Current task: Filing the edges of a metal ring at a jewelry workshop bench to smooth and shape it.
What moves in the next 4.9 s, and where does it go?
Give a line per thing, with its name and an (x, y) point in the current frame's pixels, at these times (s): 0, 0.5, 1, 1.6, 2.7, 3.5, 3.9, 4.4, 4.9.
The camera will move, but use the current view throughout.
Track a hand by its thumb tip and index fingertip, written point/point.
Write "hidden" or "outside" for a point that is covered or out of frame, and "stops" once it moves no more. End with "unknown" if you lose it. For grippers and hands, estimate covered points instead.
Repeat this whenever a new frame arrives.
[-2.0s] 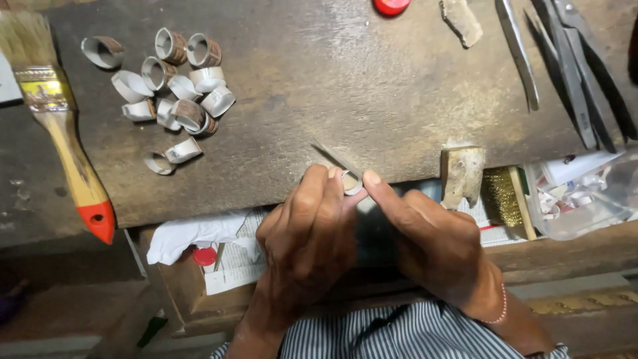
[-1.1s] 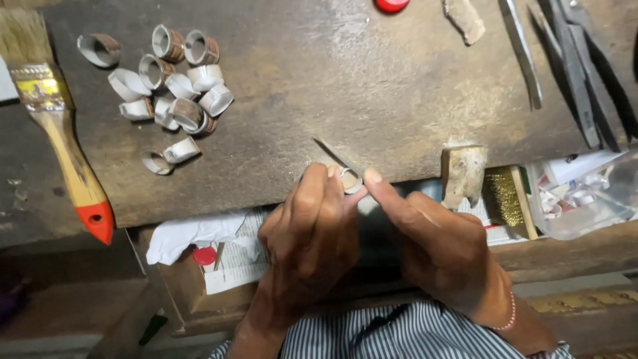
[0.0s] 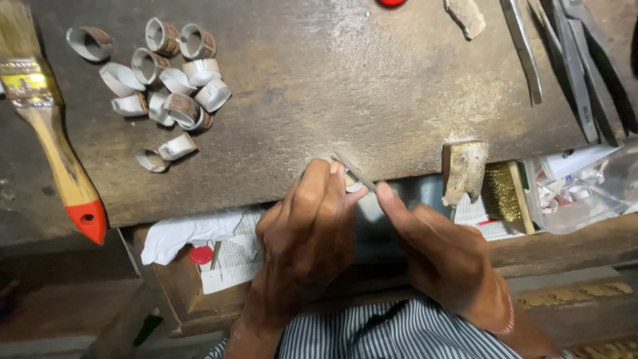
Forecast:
thin metal needle file: (357, 173) (341, 155) (362, 178) (359, 178) (350, 168) (350, 163) (360, 166) (364, 161) (345, 162)
left hand: (358, 194)/(344, 174) (355, 184)/(363, 196) (364, 191)/(347, 176) (345, 185)/(365, 186) (360, 184)/(351, 190) (362, 183)/(354, 197) (363, 185)/(354, 192) (352, 182)/(359, 196) (358, 199)/(349, 194)
right hand: (406, 230)/(384, 195) (385, 222)/(370, 174) (416, 224)/(389, 198) (408, 226)/(386, 194) (405, 221)/(382, 190) (401, 226)/(382, 188) (405, 229)/(387, 193) (411, 220)/(393, 185) (411, 226)/(380, 188)

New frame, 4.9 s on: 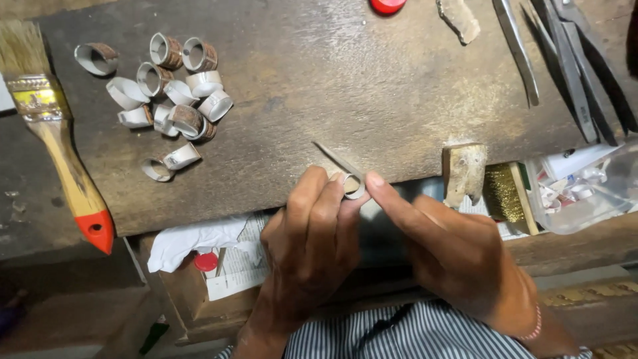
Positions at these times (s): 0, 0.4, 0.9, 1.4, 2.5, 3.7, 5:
thin metal needle file: (343, 164) (354, 169) (348, 161) (348, 170) (355, 180) (345, 176) (366, 176)
left hand: (357, 201)/(348, 195) (362, 192)/(349, 192) (357, 200)/(347, 190) (350, 198)/(353, 195) (351, 198)/(346, 194) (348, 193)/(342, 190) (360, 191)/(366, 191)
right hand: (411, 225)/(379, 188) (421, 239)/(384, 188) (418, 223)/(379, 184) (404, 220)/(379, 191) (402, 234)/(381, 200) (392, 237)/(374, 196) (411, 227)/(393, 192)

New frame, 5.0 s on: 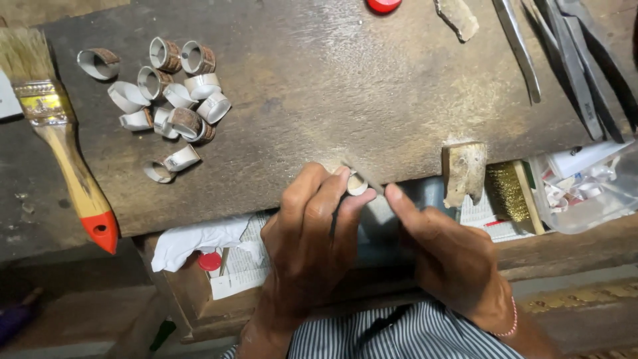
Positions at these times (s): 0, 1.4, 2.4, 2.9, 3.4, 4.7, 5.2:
thin metal needle file: (365, 177) (354, 159) (360, 173) (366, 177) (356, 171) (360, 170) (370, 186)
right hand: (411, 229)/(392, 194) (407, 222)/(381, 183) (419, 228)/(390, 196) (422, 234)/(392, 199) (416, 229)/(385, 192) (401, 222)/(387, 186) (416, 237)/(389, 202)

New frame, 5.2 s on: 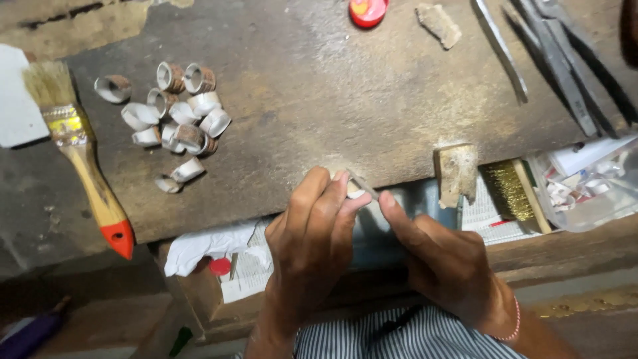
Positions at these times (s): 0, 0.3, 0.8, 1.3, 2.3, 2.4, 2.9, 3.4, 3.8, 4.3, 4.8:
thin metal needle file: (364, 185) (357, 182) (339, 167) (343, 172) (340, 174) (352, 183) (350, 173) (343, 164) (357, 182) (347, 163) (368, 167)
left hand: (360, 192)/(349, 192) (362, 187)/(340, 178) (347, 181)/(337, 187) (351, 192)/(344, 197) (349, 191)/(343, 194) (349, 191)/(341, 193) (353, 193)/(339, 194) (350, 195)/(343, 191) (350, 194)/(350, 200) (346, 188)/(341, 187) (354, 189)/(353, 200)
right hand: (411, 234)/(382, 200) (407, 230)/(379, 194) (393, 207)/(369, 179) (405, 219)/(371, 187) (421, 229)/(373, 193) (417, 233)/(380, 201) (402, 233)/(375, 191) (406, 217)/(371, 187) (408, 233)/(380, 198) (394, 213)/(373, 182) (393, 212)/(394, 173)

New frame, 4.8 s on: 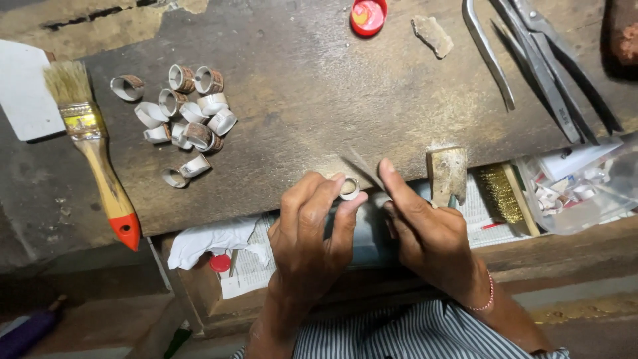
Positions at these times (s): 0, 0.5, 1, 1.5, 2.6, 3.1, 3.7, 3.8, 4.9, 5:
silver metal ring: (348, 188) (369, 211) (383, 216) (324, 214) (317, 221) (343, 207) (340, 208) (337, 206) (340, 203) (342, 203)
thin metal needle file: (366, 168) (385, 189) (370, 206) (345, 192) (358, 184) (360, 180) (359, 182) (364, 180) (368, 170) (364, 169)
left hand: (352, 187)/(351, 196) (373, 222)/(361, 204) (381, 230)/(378, 215) (329, 233)/(308, 202) (326, 245)/(314, 199) (359, 221)/(337, 193) (352, 223)/(333, 197) (351, 222)/(333, 193) (352, 211)/(327, 196) (353, 211)/(331, 195)
right hand: (388, 210)/(389, 173) (395, 220)/(393, 204) (389, 224)/(389, 215) (382, 216)/(370, 197) (400, 205)/(392, 203) (391, 206)/(379, 191) (390, 209)/(378, 193) (392, 207)/(382, 190) (398, 210)/(396, 189) (399, 209)/(391, 187)

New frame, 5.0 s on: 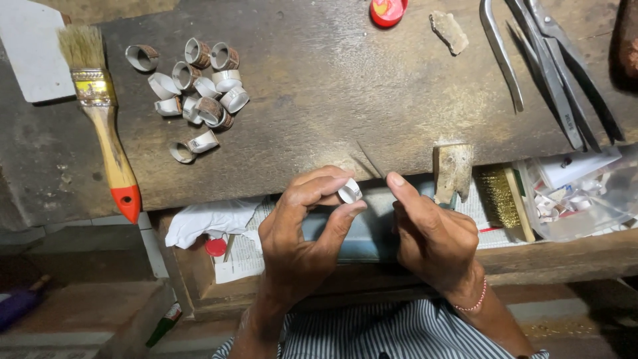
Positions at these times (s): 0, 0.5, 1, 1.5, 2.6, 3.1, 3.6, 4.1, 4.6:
silver metal ring: (350, 191) (361, 185) (358, 174) stops
thin metal needle file: (373, 162) (362, 160) (370, 166) (362, 169) (360, 169) (359, 168) (359, 159) (357, 164) (366, 177)
left hand: (360, 201)/(341, 182) (362, 185)/(356, 176) (362, 175)/(353, 160) (364, 175)/(352, 169) (363, 176)/(346, 164) (359, 171)/(345, 163) (364, 179)/(349, 161) (363, 173)/(350, 167) (364, 174)/(350, 167)
right hand: (404, 205)/(398, 181) (414, 202)/(390, 178) (408, 206)/(395, 181) (399, 218)/(387, 188) (402, 219)/(387, 185) (407, 219)/(384, 187) (404, 216)/(385, 184) (400, 220)/(383, 185) (420, 228)/(386, 195)

